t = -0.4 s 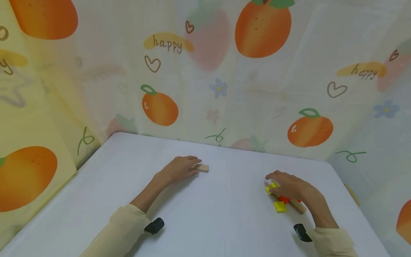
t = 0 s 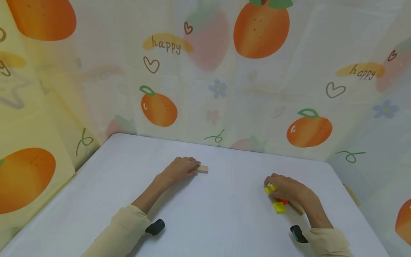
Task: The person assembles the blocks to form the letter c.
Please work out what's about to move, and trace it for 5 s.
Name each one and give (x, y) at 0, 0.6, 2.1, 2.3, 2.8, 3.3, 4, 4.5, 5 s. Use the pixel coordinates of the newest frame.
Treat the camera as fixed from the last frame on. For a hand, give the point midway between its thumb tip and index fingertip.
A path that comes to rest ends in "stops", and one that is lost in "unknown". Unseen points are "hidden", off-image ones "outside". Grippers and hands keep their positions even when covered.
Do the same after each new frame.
long plain wooden block: (200, 169) (200, 168) (200, 175) (201, 178) (202, 184) stops
yellow block: (270, 188) (268, 187) (233, 170) (227, 170) (215, 175) (215, 175) (208, 174) stops
left hand: (195, 168) (194, 166) (191, 177) (191, 181) (194, 189) (198, 188) (200, 186) stops
right hand: (263, 192) (262, 190) (229, 172) (225, 172) (214, 175) (214, 176) (207, 175) stops

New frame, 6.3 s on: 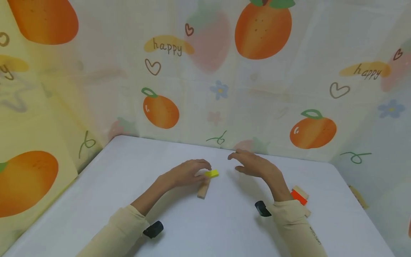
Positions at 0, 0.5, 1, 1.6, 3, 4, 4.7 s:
left hand: (206, 175) (203, 182) (202, 185) (204, 185) (202, 188) stops
right hand: (229, 165) (249, 162) (268, 166) (279, 178) (269, 191) (272, 194) (273, 196)

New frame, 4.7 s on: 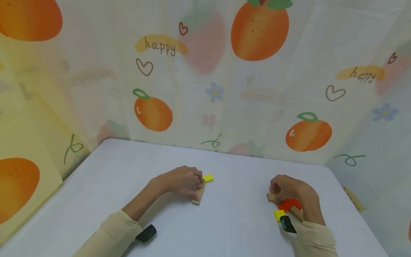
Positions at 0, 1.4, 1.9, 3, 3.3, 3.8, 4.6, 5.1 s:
plain wooden block: (273, 196) (237, 191) (207, 213) (197, 213) stops
right hand: (270, 200) (233, 192) (207, 210) (204, 220) (203, 219) (204, 221) stops

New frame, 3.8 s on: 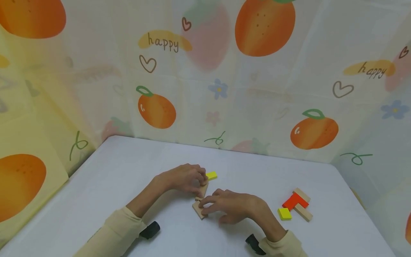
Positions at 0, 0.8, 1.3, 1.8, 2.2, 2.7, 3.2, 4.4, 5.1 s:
right hand: (207, 219) (207, 221) (206, 220) (206, 221) (206, 221) (213, 210) (242, 189) (287, 186) (292, 191)

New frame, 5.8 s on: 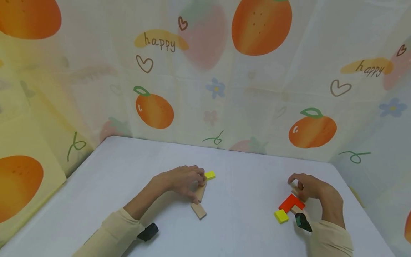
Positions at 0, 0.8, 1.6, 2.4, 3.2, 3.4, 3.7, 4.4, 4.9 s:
plain wooden block: (297, 192) (297, 190) (288, 182) (253, 173) (226, 176) (224, 175) stops
right hand: (288, 190) (290, 190) (283, 181) (250, 175) (222, 175) stops

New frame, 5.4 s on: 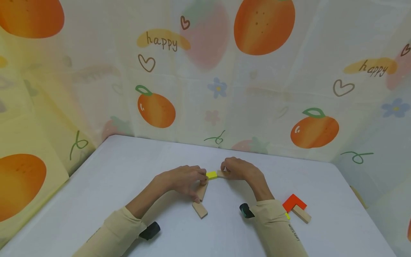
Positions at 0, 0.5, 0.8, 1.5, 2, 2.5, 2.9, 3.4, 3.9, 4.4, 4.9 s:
red block: (299, 202) (299, 202) (299, 202) (299, 202) (299, 202) (300, 202) (295, 195) (294, 193) (294, 191) (284, 184) (262, 187)
right hand: (220, 173) (222, 173) (228, 176) (259, 180) (288, 192) (291, 201) (289, 195) (288, 195) (289, 194) (278, 188) (257, 190)

